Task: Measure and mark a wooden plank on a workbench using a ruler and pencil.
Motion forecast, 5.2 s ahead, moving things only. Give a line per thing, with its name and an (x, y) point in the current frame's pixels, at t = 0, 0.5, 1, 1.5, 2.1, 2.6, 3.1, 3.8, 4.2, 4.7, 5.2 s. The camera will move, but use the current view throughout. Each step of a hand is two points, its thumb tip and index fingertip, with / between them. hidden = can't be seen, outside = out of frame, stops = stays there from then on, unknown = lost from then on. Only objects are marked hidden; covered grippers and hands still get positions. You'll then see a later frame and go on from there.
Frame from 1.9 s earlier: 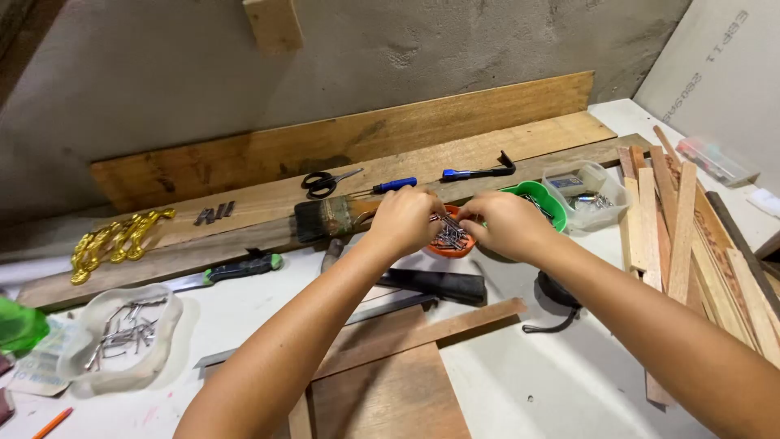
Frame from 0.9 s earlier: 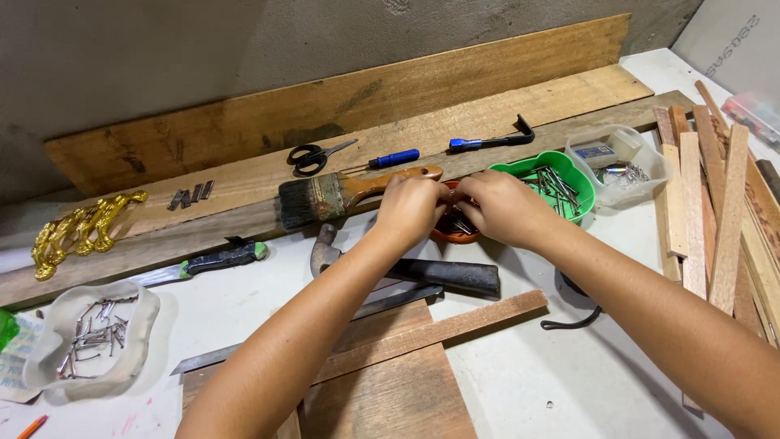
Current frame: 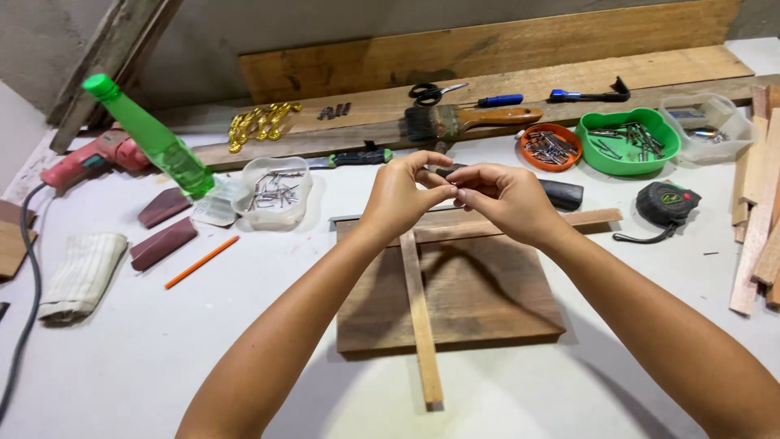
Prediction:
black-handled claw hammer: (469, 182) (469, 182) (469, 182) (469, 182) (469, 182) (469, 182) (469, 182) (488, 176) (490, 176) (472, 232) (463, 248)
long wooden strip: (478, 229) (478, 229) (478, 229) (478, 229) (478, 229) (478, 229) (478, 229) (478, 229) (478, 229) (478, 229) (445, 237)
small metal nail: (456, 190) (404, 225) (403, 229) (402, 237) stops
left hand: (453, 189)/(447, 163) (400, 226)/(398, 214) (396, 225)/(398, 216) (396, 243)/(397, 233) (398, 247)/(398, 238) (394, 227)/(398, 208) (471, 178)/(479, 155) (466, 189)/(469, 176) (476, 191)/(474, 165) (380, 235)/(379, 225) (407, 260)/(402, 240)
right hand: (459, 194)/(449, 180) (404, 236)/(403, 220) (402, 234)/(399, 226) (404, 239)/(404, 235) (403, 243)/(407, 237) (418, 229)/(417, 207) (485, 171)/(485, 159) (482, 185)/(483, 168) (472, 188)/(479, 154) (450, 245)/(448, 210) (445, 263)/(446, 225)

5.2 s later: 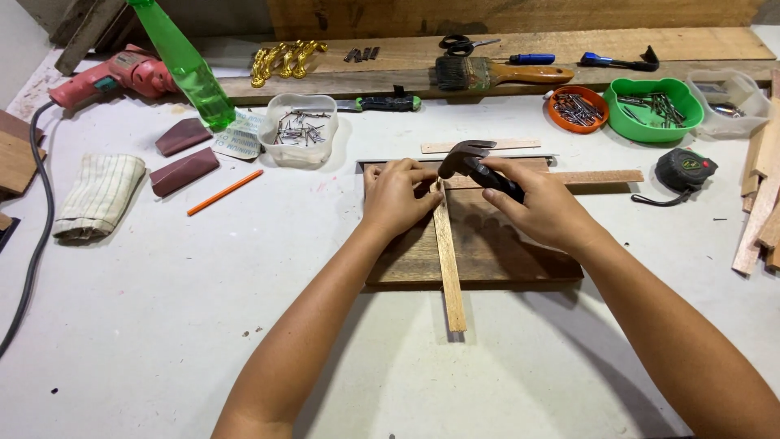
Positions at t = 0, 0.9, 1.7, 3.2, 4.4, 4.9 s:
black-handled claw hammer: (502, 185) (507, 163) (494, 183) (485, 173) (457, 171) (452, 165)
short wooden strip: (447, 254) (450, 252) (450, 259) (439, 250) (448, 222) (442, 218)
long wooden strip: (475, 182) (486, 180) (521, 177) (472, 178) (500, 150) (496, 144)
left hand: (441, 198)/(436, 179) (446, 199)/(436, 177) (444, 200)/(436, 178) (420, 184)/(416, 174) (404, 159)/(403, 154) (406, 152)/(397, 155)
right hand: (485, 196)/(485, 164) (493, 172)/(496, 143) (478, 193)/(475, 159) (487, 191)/(486, 172) (434, 191)/(446, 177) (427, 180)/(437, 171)

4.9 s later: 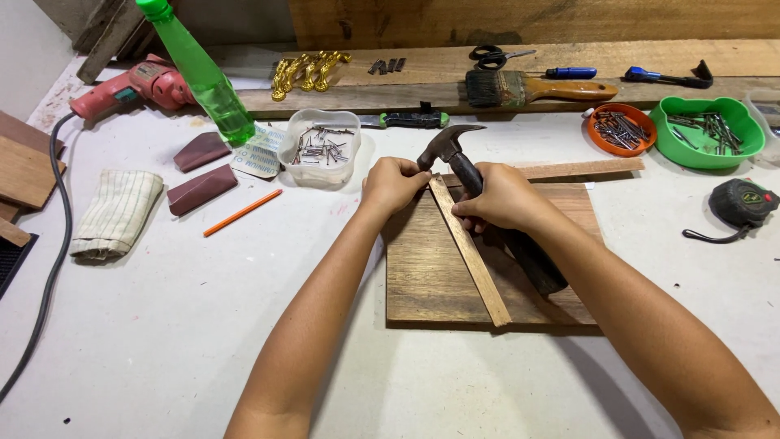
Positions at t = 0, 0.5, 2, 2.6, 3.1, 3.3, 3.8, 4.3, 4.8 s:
black-handled claw hammer: (485, 201) (481, 205) (488, 201) (490, 186) (499, 199) (515, 197) (519, 181) (507, 206) (514, 207)
short wooden strip: (468, 249) (455, 254) (456, 254) (458, 253) (460, 255) (461, 253) (454, 257) (446, 295) (451, 301)
long wooden strip: (530, 172) (521, 174) (511, 174) (519, 172) (518, 172) (485, 177) (563, 173) (485, 210) (494, 211)
left hand: (431, 176)/(421, 178) (432, 181)/(425, 177) (431, 185)/(429, 177) (432, 188)/(430, 178) (437, 172)/(433, 177) (443, 182)/(438, 180) (447, 175)/(448, 170) (439, 211)/(441, 203) (438, 203)/(442, 177)
right hand: (455, 210)/(466, 200) (451, 208)/(461, 201) (468, 197)/(486, 193) (472, 180)/(487, 180) (477, 194)/(492, 199) (490, 205)/(509, 190) (511, 196)/(519, 175) (501, 225)/(508, 202) (491, 226)/(516, 206)

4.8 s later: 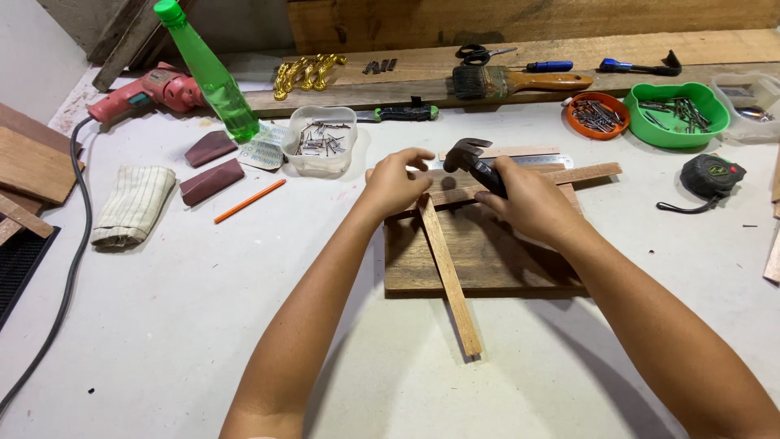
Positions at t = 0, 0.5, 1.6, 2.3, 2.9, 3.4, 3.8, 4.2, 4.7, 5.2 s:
black-handled claw hammer: (497, 184) (510, 144) (208, 233) (215, 223) (224, 228) stops
steel ruler: (518, 160) (518, 160) (518, 160) (518, 160) (518, 160) (518, 160) (534, 65) (510, 77) (505, 93) (507, 99)
left hand: (428, 182)/(430, 159) (469, 130)/(476, 116) (166, 258)/(181, 245) (189, 241)/(192, 229) (363, 173)/(361, 151) (476, 157)/(478, 146) (473, 155)/(475, 148) (466, 169)/(467, 158) (466, 181)/(465, 167) (469, 182)/(466, 164)
right hand: (475, 198)/(497, 180) (487, 146)/(494, 126) (190, 250)/(173, 240) (200, 238)/(179, 225) (370, 162)/(362, 152) (517, 150)/(510, 139) (521, 157)/(520, 153) (513, 164)/(503, 155) (514, 175)/(502, 163) (514, 175)/(505, 155)

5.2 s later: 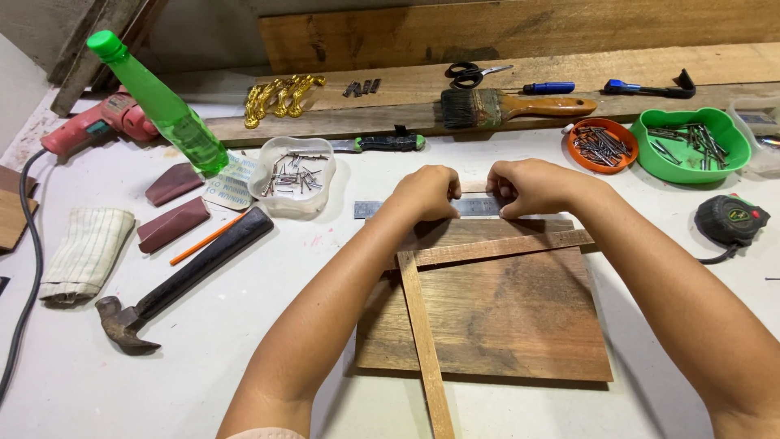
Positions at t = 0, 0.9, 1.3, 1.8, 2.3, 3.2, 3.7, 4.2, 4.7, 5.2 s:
steel ruler: (480, 207) (494, 235) (514, 249) (509, 246) (508, 246) (515, 246) (511, 242) (515, 241) (509, 236) (510, 235)
short wooden strip: (424, 341) (424, 341) (425, 356) (403, 341) (405, 346) (405, 360) stops
left hand: (456, 220)/(453, 199) (434, 226)/(441, 214) (401, 260)/(419, 236) (370, 267)/(394, 244) (387, 273)/(397, 246) (469, 269)/(473, 244) (470, 268)/(474, 244) (470, 264)/(475, 240) stops
right hand: (505, 215)/(495, 191) (492, 237)/(490, 216) (491, 269)/(476, 235) (486, 271)/(473, 239) (478, 274)/(469, 240) (508, 273)/(496, 242) (508, 272)/(493, 242) (534, 263)/(506, 237) (513, 265)/(506, 239) (516, 263)/(506, 240)

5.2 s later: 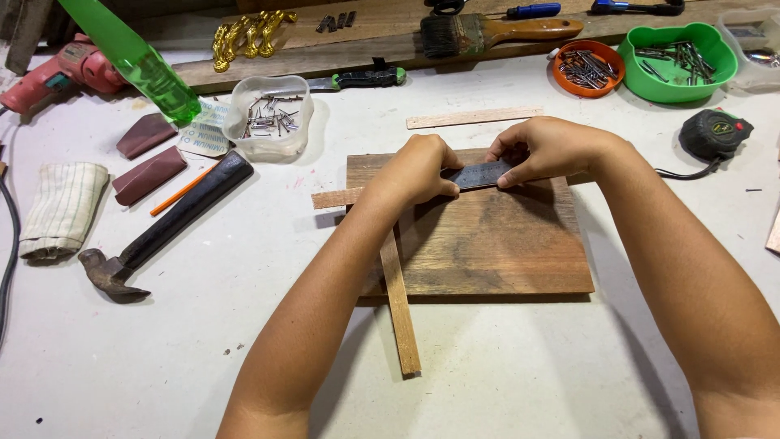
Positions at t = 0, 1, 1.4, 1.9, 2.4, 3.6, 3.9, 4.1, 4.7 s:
orange pencil: (185, 188) (185, 188) (185, 188) (175, 190) (169, 166) (512, 131) (528, 123) (552, 148) (565, 168)
left hand: (456, 195)/(462, 168) (284, 156)/(276, 124) (146, 185)/(147, 169) (171, 198)/(165, 188) (166, 175)/(165, 171) (470, 164)/(477, 150) (493, 170)/(494, 149) (481, 191)/(488, 163) (481, 195)/(481, 168)
right hand: (501, 188)/(491, 168) (303, 145)/(292, 132) (157, 168)/(141, 169) (177, 189)/(163, 182) (169, 165)/(165, 158) (526, 125)/(515, 121) (508, 136)/(504, 138) (523, 152)/(535, 153) (535, 164)/(538, 157)

